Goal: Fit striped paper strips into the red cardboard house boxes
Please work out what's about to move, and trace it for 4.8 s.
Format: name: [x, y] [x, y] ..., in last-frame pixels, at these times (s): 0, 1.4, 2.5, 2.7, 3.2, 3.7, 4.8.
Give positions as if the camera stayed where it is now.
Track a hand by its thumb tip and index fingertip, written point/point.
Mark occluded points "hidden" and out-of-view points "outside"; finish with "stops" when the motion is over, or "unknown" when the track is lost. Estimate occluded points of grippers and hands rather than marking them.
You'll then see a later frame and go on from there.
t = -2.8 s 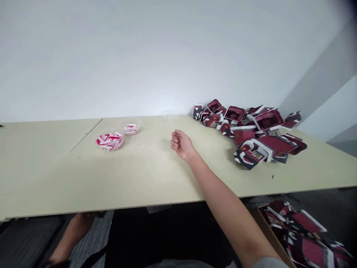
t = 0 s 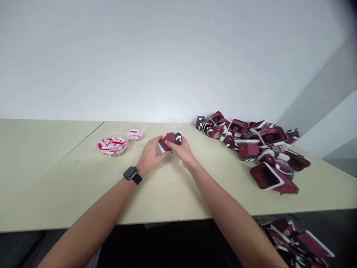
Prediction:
left hand: [170, 151]/[165, 137] [116, 143]/[117, 142] [161, 143]/[164, 141] [161, 144]/[164, 142] [162, 143]/[164, 142] [163, 145]/[165, 144] [162, 144]/[158, 140]
right hand: [165, 140]/[173, 136] [173, 140]/[173, 139] [168, 143]/[167, 143] [168, 143]/[167, 144] [168, 143]/[166, 144] [167, 143]/[165, 144] [167, 144]/[168, 140]

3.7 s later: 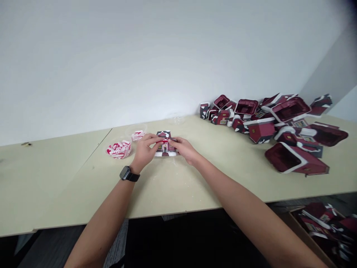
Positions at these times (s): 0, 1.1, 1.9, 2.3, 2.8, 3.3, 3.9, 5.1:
red cardboard house box: [165, 144] [166, 141] [166, 143] [166, 142] [166, 143] [166, 143] [170, 139] [165, 143]
left hand: [162, 142]/[165, 140] [161, 141]/[157, 138] [162, 138]/[166, 137] [163, 138]/[166, 138] [163, 138]/[165, 139] [163, 139]/[166, 140] [160, 136]/[157, 144] [159, 136]/[156, 147]
right hand: [167, 140]/[166, 140] [165, 140]/[168, 136] [165, 141]/[167, 136] [165, 142]/[166, 136] [165, 142]/[166, 137] [166, 141]/[166, 136] [165, 139]/[171, 133] [161, 151]/[165, 129]

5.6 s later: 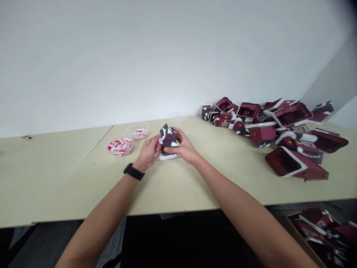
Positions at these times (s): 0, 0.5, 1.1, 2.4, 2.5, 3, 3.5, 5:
left hand: [161, 133]/[158, 146] [163, 134]/[160, 146] [162, 135]/[159, 149] [164, 136]/[162, 148] [164, 137]/[162, 149] [163, 137]/[164, 136] [165, 138]/[165, 137] [168, 141]/[165, 136]
right hand: [163, 150]/[169, 128] [164, 152]/[170, 128] [164, 153]/[170, 129] [166, 152]/[171, 129] [166, 152]/[171, 129] [172, 141]/[167, 137] [166, 142]/[171, 140] [168, 144]/[171, 137]

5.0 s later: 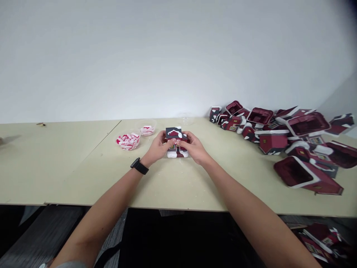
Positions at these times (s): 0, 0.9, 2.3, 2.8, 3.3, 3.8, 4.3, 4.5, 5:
red cardboard house box: [176, 143] [175, 142] [8, 167] outside outside [16, 160] stops
red and white striped paper strip: [174, 141] [174, 140] hidden [13, 164] [12, 162] [17, 159] stops
left hand: [175, 139]/[173, 134] [176, 139]/[172, 133] [44, 161]/[15, 172] [34, 166]/[8, 172] [36, 168]/[17, 169] unknown
right hand: [175, 141]/[178, 135] [175, 140]/[179, 135] [174, 144]/[173, 139] [174, 144]/[173, 140] [173, 145]/[174, 139] [180, 137]/[182, 138] [195, 127]/[179, 130] [198, 127]/[177, 130] [197, 125]/[185, 129]

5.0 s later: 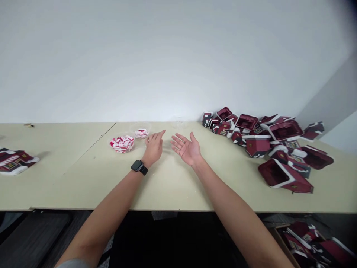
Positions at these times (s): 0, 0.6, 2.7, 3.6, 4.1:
red cardboard house box: [284, 176] [284, 176] [279, 174] [262, 181] [262, 178]
left hand: [164, 140]/[166, 132] [165, 138]/[153, 147] stops
right hand: [190, 130]/[179, 133] [197, 133]/[189, 137] [279, 185]/[282, 164] [247, 185]/[296, 179] [259, 185]/[296, 174]

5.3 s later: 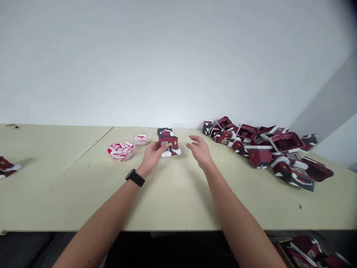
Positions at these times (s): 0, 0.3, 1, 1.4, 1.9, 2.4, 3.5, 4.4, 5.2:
red cardboard house box: [168, 142] [168, 142] [172, 148] [178, 144] [175, 147] [174, 148] stops
red and white striped paper strip: hidden hidden hidden hidden hidden hidden [128, 146] [142, 136] [167, 143]
left hand: [169, 143]/[167, 142] [167, 142]/[169, 142] [169, 148]/[170, 146] [122, 143]/[122, 142] [125, 147]/[127, 147] [126, 149]/[128, 147] [128, 147]/[131, 147] [143, 133]/[143, 137] [163, 145]/[167, 142]
right hand: [185, 139]/[189, 135] [185, 144]/[188, 140] [173, 147]/[176, 140] [178, 142]/[182, 139] [175, 145]/[179, 141] [175, 146]/[179, 141] [173, 148]/[178, 143] stops

